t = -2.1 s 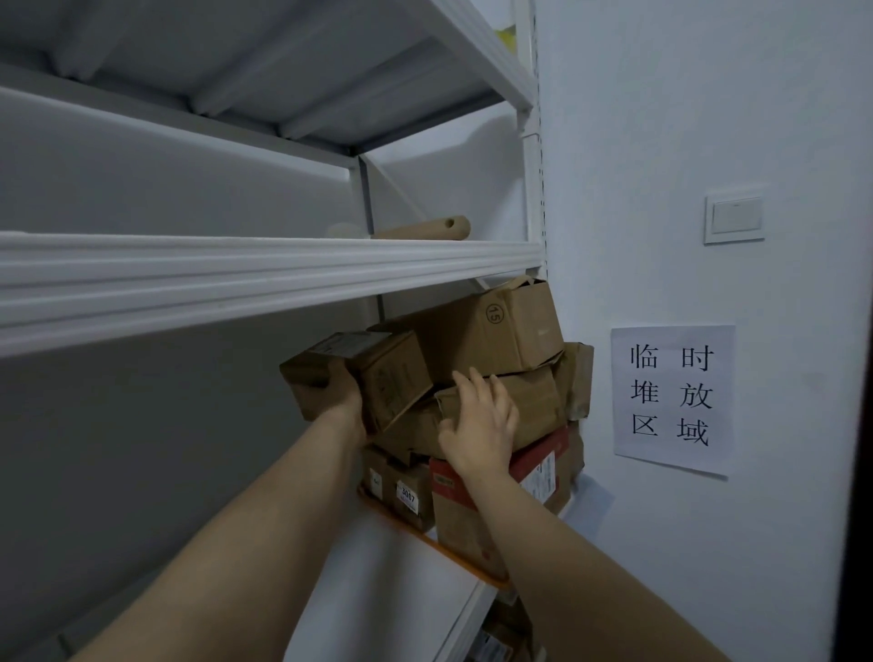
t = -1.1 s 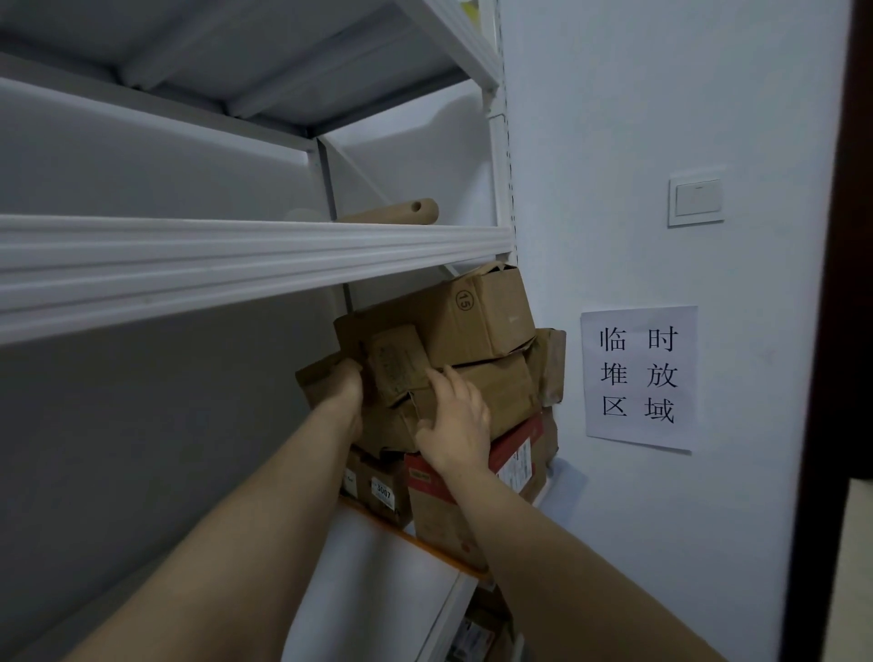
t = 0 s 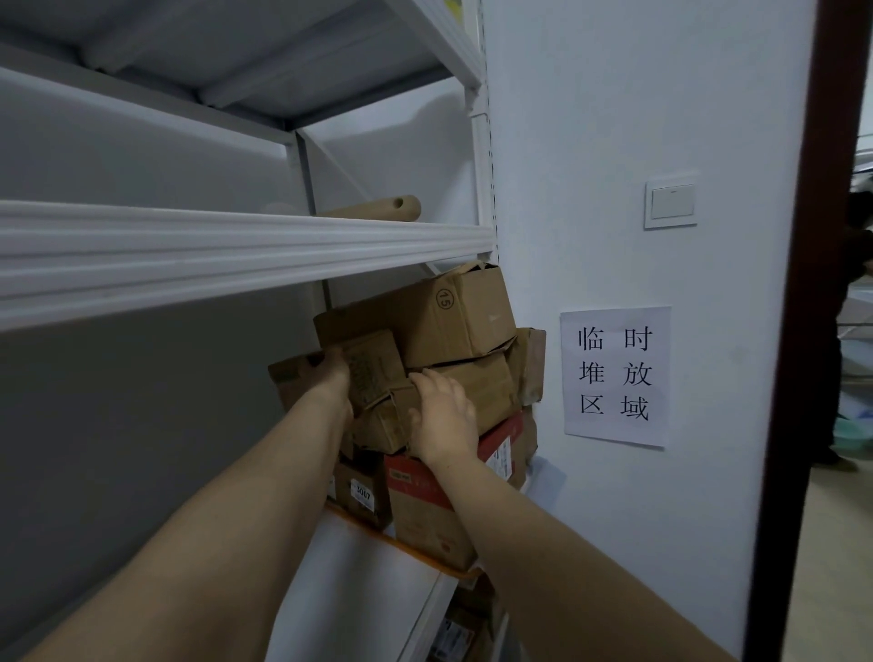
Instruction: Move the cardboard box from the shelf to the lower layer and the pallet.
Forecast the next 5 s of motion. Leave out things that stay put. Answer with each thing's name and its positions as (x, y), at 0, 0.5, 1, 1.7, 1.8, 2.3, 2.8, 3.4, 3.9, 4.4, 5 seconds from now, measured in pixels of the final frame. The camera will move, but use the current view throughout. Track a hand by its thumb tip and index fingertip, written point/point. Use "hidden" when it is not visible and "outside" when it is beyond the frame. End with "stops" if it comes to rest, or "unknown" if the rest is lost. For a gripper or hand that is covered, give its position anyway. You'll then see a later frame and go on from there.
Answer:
small brown cardboard box: (352, 371) (356, 370) (354, 370) (333, 377) stops
left hand: (326, 340)/(324, 353) (331, 339)/(327, 355) (321, 341)/(343, 353) (217, 556)/(233, 562) outside unknown
right hand: (417, 402)/(412, 363) (418, 407)/(411, 364) (415, 413)/(423, 356) (295, 613)/(282, 544) outside/(193, 650) unknown

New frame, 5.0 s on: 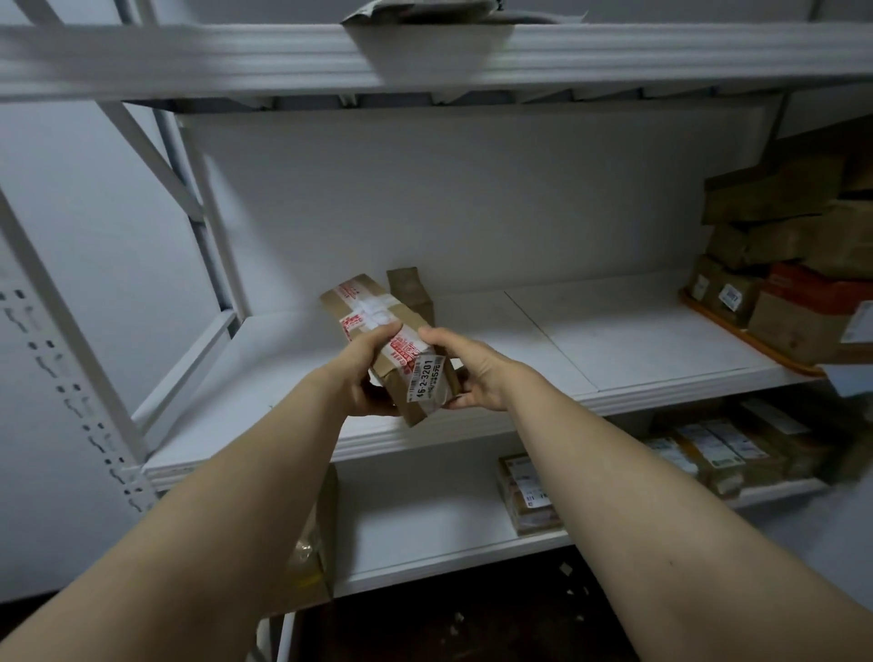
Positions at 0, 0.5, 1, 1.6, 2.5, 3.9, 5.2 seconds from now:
long box with red-printed tape: (389, 347) (380, 337) (393, 367) (402, 385) (334, 340) (686, 446) (402, 512)
left hand: (408, 325)/(412, 357) (407, 338)/(388, 343) (390, 395)/(394, 370) (429, 346)/(326, 319) (345, 311)/(379, 336) (747, 476)/(695, 471) (397, 541)/(393, 542)
right hand: (417, 335)/(418, 355) (394, 424)/(436, 370) (398, 422)/(408, 385) (403, 449)/(449, 390) (397, 383)/(442, 303) (669, 514)/(681, 499) (410, 531)/(413, 536)

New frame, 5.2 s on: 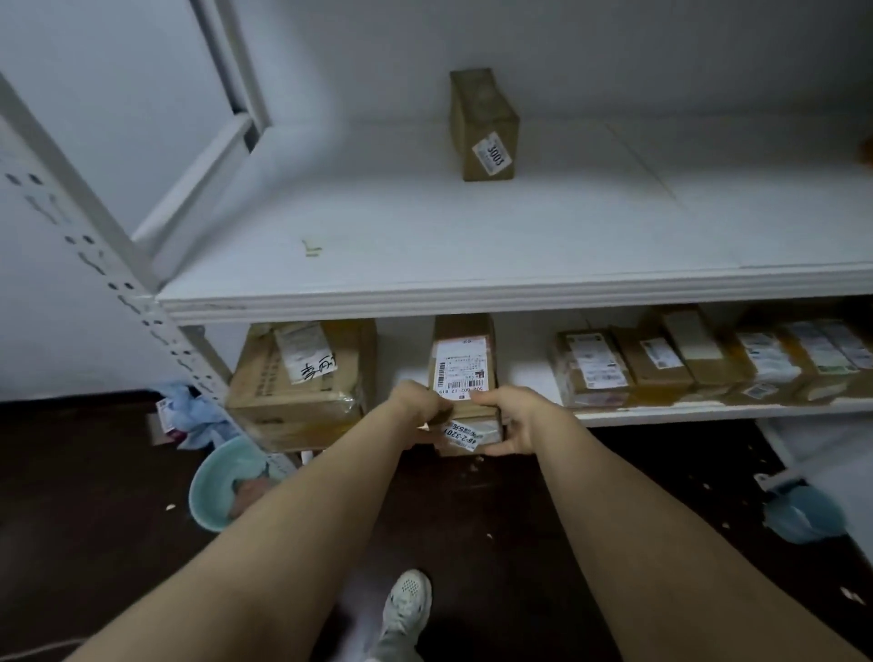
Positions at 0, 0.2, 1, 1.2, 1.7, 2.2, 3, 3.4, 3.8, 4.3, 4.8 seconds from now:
long box with red-printed tape: (462, 379) (434, 382) (404, 385) (402, 383) (411, 392) stops
long brown box labeled 3003: (484, 126) (484, 126) (484, 126) (484, 126) (484, 126) (484, 126) (481, 93) (477, 86) (536, 97) (660, 219) (726, 209)
left hand: (454, 408)/(448, 408) (412, 390)/(403, 377) (363, 408)/(377, 347) (360, 402)/(377, 346) (429, 380)/(432, 361) (470, 201)/(479, 184) (446, 115)/(450, 89) (460, 124)/(462, 102) (577, 95)/(532, 140) (658, 142)/(680, 220) (752, 225)/(723, 254)
right hand: (469, 400)/(470, 404) (443, 389)/(445, 401) (417, 405)/(420, 387) (421, 404)/(418, 396) (453, 367)/(442, 361) (512, 198)/(507, 188) (456, 131)/(532, 85) (478, 104)/(517, 125) (554, 167)/(586, 140) (750, 154)/(696, 201) (809, 227)/(748, 248)

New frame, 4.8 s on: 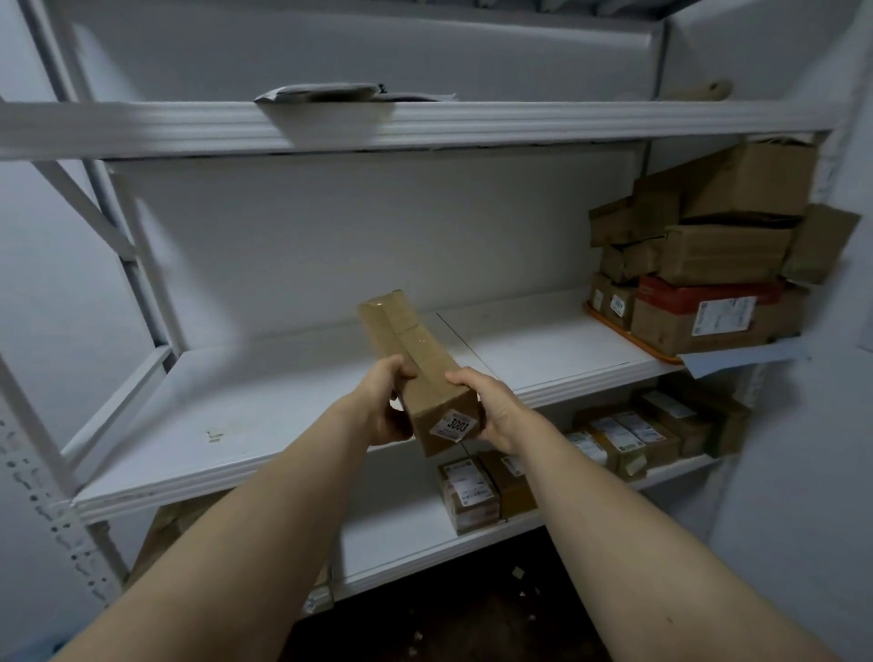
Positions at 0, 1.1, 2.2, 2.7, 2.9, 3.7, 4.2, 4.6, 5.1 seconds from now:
long box with red-printed tape: (321, 587) (321, 587) (321, 587) (321, 587) (321, 587) (321, 587) (303, 536) (313, 532) (318, 533)
long brown box labeled 3003: (420, 371) (455, 396) (507, 545) (413, 528) (385, 522) (347, 525) (346, 520) (358, 518) (348, 515)
large box with handwritten label: (170, 536) (170, 536) (170, 536) (170, 536) (170, 536) (170, 536) (170, 536) (170, 536) (200, 564)
left hand: (419, 378)/(424, 391) (399, 411)/(382, 316) (520, 543)/(518, 539) (424, 539)/(408, 519) (385, 538)/(381, 527) (299, 588)/(311, 555) (308, 580)/(326, 533) (315, 572)/(334, 533) (213, 540)/(203, 532)
right hand: (439, 375)/(438, 386) (481, 409)/(489, 400) (527, 524)/(519, 530) (426, 547)/(437, 567) (395, 540)/(403, 546) (366, 553)/(372, 533) (337, 565)/(353, 524) (348, 568)/(364, 529) (251, 564)/(247, 523)

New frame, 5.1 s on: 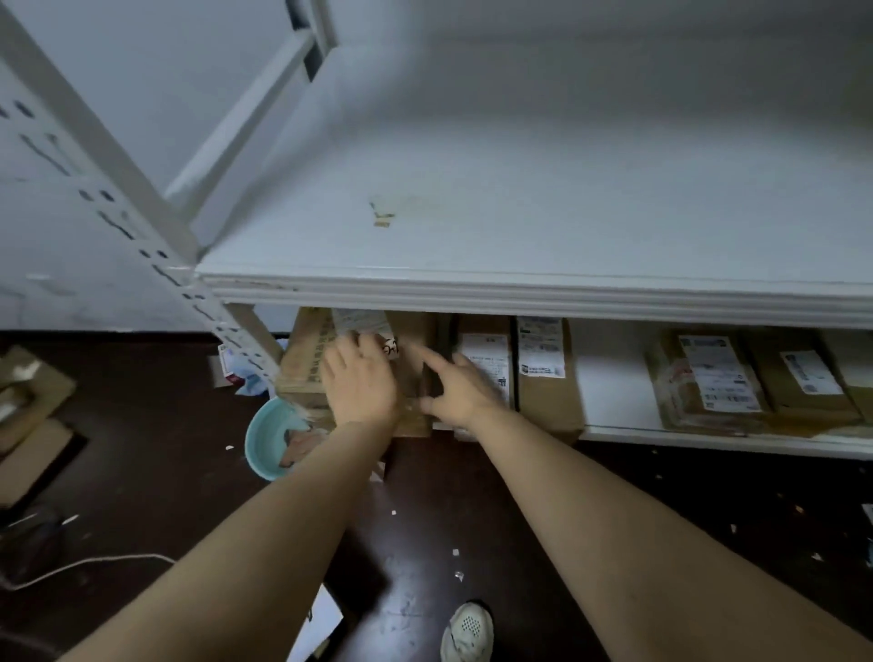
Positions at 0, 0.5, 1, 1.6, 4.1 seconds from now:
long brown box labeled 3003: (547, 374) (547, 374) (552, 370) (618, 382) hidden
left hand: (374, 357)/(362, 339) (372, 379)/(305, 379) (511, 381)/(479, 333) (813, 448)/(796, 402) outside
right hand: (417, 398)/(414, 341) (404, 403)/(406, 352) (530, 385)/(539, 338) (844, 467)/(828, 437) outside

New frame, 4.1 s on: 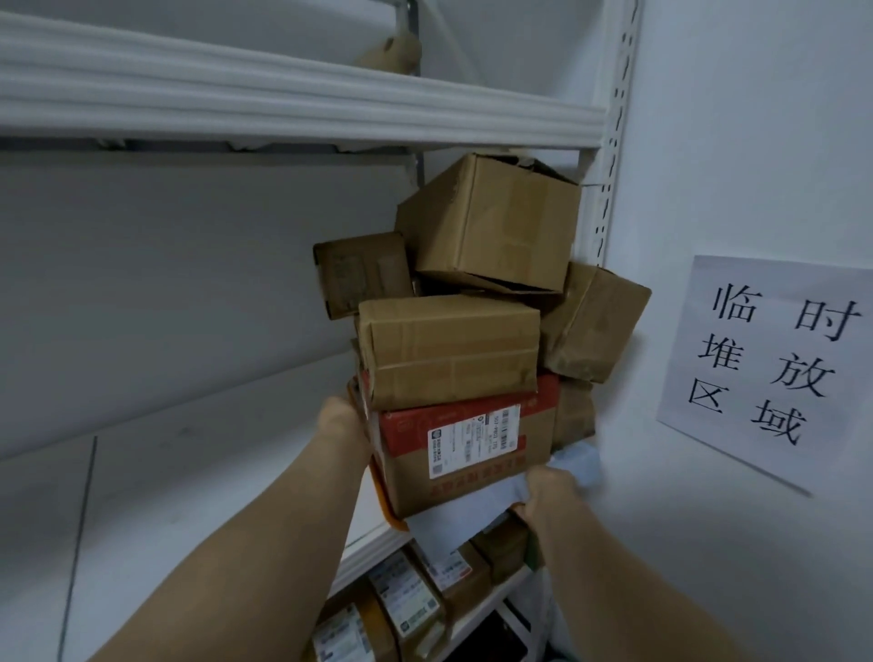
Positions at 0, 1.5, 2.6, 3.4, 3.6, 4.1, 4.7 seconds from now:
large brown box with loose flaps: (491, 225) (491, 225) (456, 239) (462, 234) stops
plain narrow cardboard box: (593, 322) (582, 318) (598, 304) (590, 307) (585, 310) (578, 311) (566, 305)
orange plastic tray: (385, 498) (366, 492) stops
left hand: (343, 406)/(371, 405) (383, 303)/(378, 339) (373, 289)/(367, 324) (478, 224)/(404, 177) (478, 225)/(412, 173) (468, 232)/(392, 202) (476, 248)/(406, 215)
right hand: (528, 472)/(528, 476) (598, 312)/(620, 345) (520, 206)/(532, 180) (617, 266)/(653, 268) (622, 281)/(633, 273) (622, 282)/(604, 327) (547, 220)/(561, 230)

